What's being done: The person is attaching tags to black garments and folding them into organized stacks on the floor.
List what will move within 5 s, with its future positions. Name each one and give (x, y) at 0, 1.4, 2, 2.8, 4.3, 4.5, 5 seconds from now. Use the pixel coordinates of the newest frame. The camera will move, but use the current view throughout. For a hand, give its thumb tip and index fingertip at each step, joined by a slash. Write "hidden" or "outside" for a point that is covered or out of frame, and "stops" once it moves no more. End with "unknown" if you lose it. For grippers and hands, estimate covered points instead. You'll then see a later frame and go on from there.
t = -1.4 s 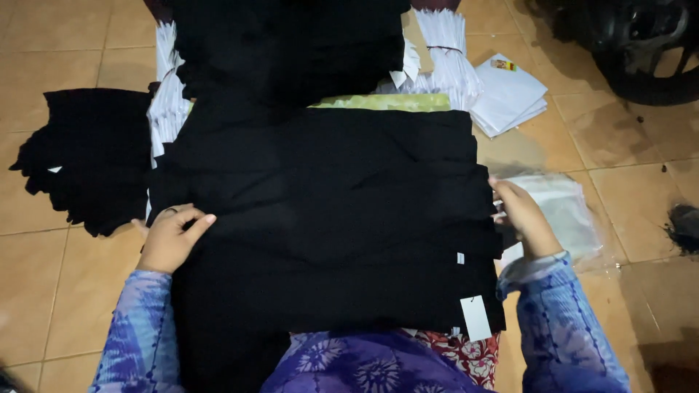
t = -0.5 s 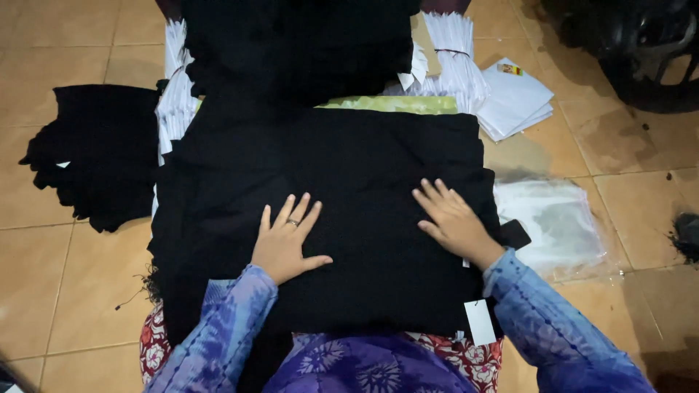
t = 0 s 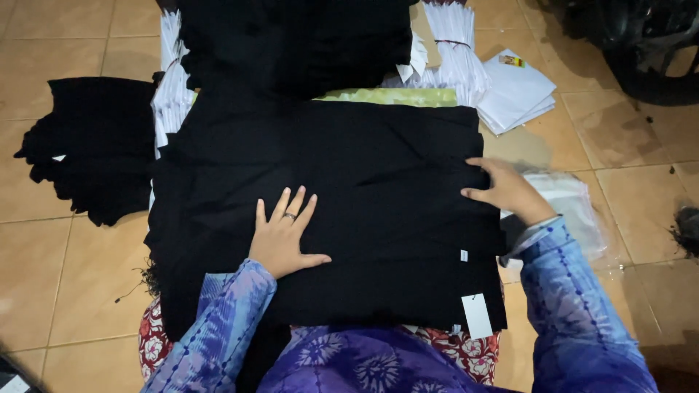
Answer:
black shirt with hang tag: (344, 247) (348, 248) (363, 239) (384, 237) (328, 209) (291, 205) (291, 207)
right hand: (466, 195)/(470, 163) (476, 204)/(481, 191) (409, 196)/(407, 166) (431, 206)/(432, 178) (399, 262)/(376, 239) (390, 261)/(367, 245) (318, 189)/(312, 163)

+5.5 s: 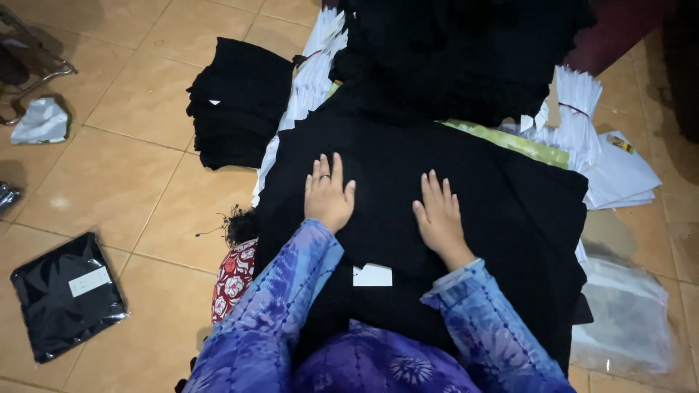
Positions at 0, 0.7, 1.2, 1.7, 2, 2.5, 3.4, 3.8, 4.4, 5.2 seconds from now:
black shirt with hang tag: (382, 213) (384, 207) (416, 223) (410, 231) (402, 225) (399, 234) (390, 226) (391, 218) (390, 228) (397, 213)
left hand: (352, 183)/(336, 157) (356, 173)/(356, 148) (356, 242)/(383, 239) (406, 242)/(417, 208) (384, 203)/(384, 175) (372, 189)/(363, 182) (391, 231)/(370, 192) (394, 232)/(371, 193) (365, 217)/(358, 182) (387, 214)/(375, 210)
right hand: (416, 203)/(422, 177) (441, 190)/(450, 177) (485, 276)/(478, 251) (433, 230)/(434, 203) (436, 209)/(435, 194) (449, 206)/(451, 205) (412, 193)/(411, 182) (357, 174)/(359, 148) (391, 247)/(384, 212) (400, 259)/(392, 226)

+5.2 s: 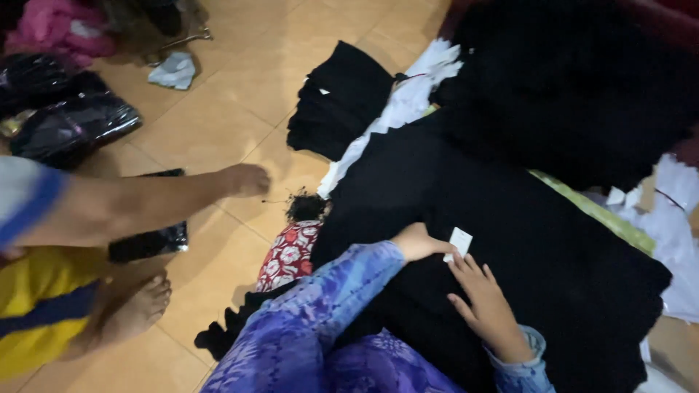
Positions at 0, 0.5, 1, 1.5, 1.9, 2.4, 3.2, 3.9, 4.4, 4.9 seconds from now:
black shirt with hang tag: (459, 251) (458, 251) (435, 254) (436, 247) (438, 245) (433, 241) (231, 151) (248, 122) (247, 150) (276, 159)
left hand: (450, 248)/(435, 241) (446, 253)/(430, 244) (418, 257)/(410, 245) (420, 252)/(413, 241) (422, 251)/(416, 240) (413, 243)/(413, 230) (224, 142)/(217, 129) (247, 106)/(232, 108) (293, 180)/(310, 176) (304, 136)/(296, 121)
right hand: (449, 296)/(450, 262) (487, 288)/(470, 280) (558, 317)/(537, 303) (568, 309)/(545, 295) (568, 309)/(547, 294) (574, 311)/(551, 296) (567, 312)/(544, 297) (588, 311)/(562, 294) unknown

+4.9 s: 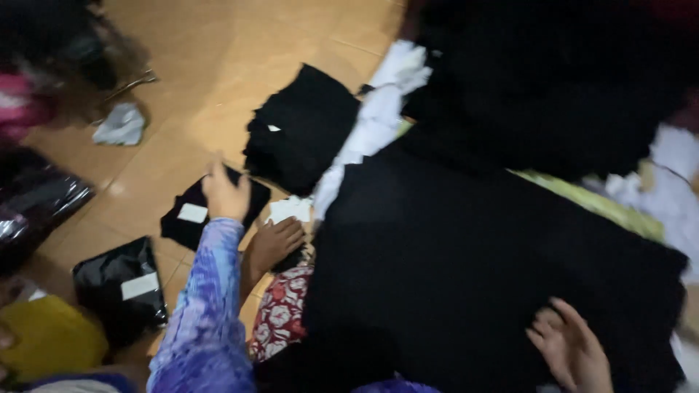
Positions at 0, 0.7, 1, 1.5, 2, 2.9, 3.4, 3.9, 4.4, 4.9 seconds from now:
black shirt with hang tag: (475, 278) (475, 278) (471, 286) (455, 283) (456, 290) (443, 288) (446, 280) (428, 285) (448, 281) (446, 281)
left hand: (241, 180)/(226, 165) (301, 274)/(285, 242) (279, 251)/(274, 255) (258, 242)/(276, 221) (405, 207)/(406, 183) (396, 207)/(384, 174) (373, 218)/(369, 189) (286, 342)/(268, 325) (287, 348)/(286, 355) (297, 369)/(267, 370)
right hand: (577, 316)/(552, 299) (592, 391)/(615, 376) outside outside (640, 274)/(632, 281) (599, 279)/(631, 262) (647, 386)/(665, 371) outside outside (424, 392)/(420, 374)

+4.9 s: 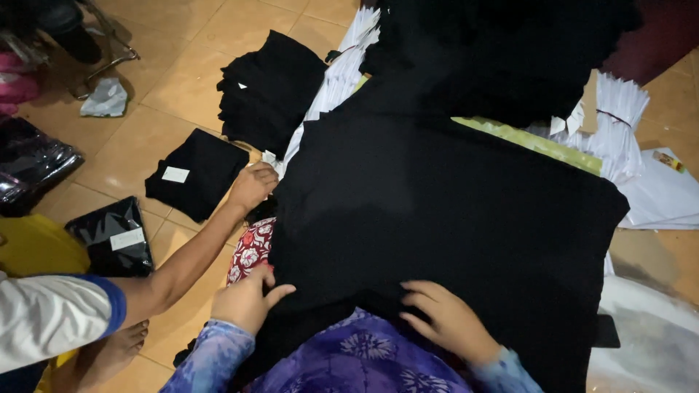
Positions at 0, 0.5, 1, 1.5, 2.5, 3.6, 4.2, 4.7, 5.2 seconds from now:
left hand: (291, 292)/(265, 292) (299, 302)/(286, 309) (289, 271)/(293, 278) (292, 290)/(288, 288) (255, 360)/(254, 356) (237, 275)/(241, 273) (229, 352)/(218, 349) (319, 140)/(328, 138) (372, 221)/(384, 191)
right hand: (406, 318)/(405, 304) (361, 286)/(362, 276) (350, 294)/(359, 275) (349, 294)/(358, 273) outside/(556, 376) (559, 384)/(579, 382) outside (640, 306)/(611, 309) (608, 362)/(607, 365)

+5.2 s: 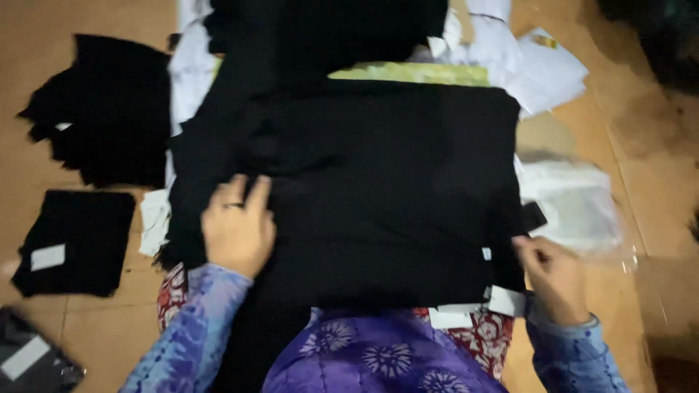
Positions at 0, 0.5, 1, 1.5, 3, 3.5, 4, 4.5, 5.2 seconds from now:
black shirt with hang tag: (355, 196) (354, 190) (354, 191) (343, 191) stops
bunch of white hang tags: (481, 309) (511, 320) (484, 321) (472, 292) (480, 285) (498, 281) (487, 283) (493, 277) (477, 284)
left hand: (268, 216)/(264, 180) (374, 232)/(387, 208) (416, 233)/(432, 222) (487, 262)/(486, 266) (488, 255)/(491, 264) (488, 258)/(492, 266) (491, 249)/(491, 257) (484, 273)/(478, 258) (485, 273)/(483, 253)
right hand: (521, 246)/(522, 248) (509, 298)/(512, 309) (518, 307)/(498, 286) (515, 299)/(492, 290) (499, 268)/(520, 243) (546, 257)/(549, 253) (507, 271)/(518, 249) (539, 261)/(555, 241) (485, 277)/(501, 273)

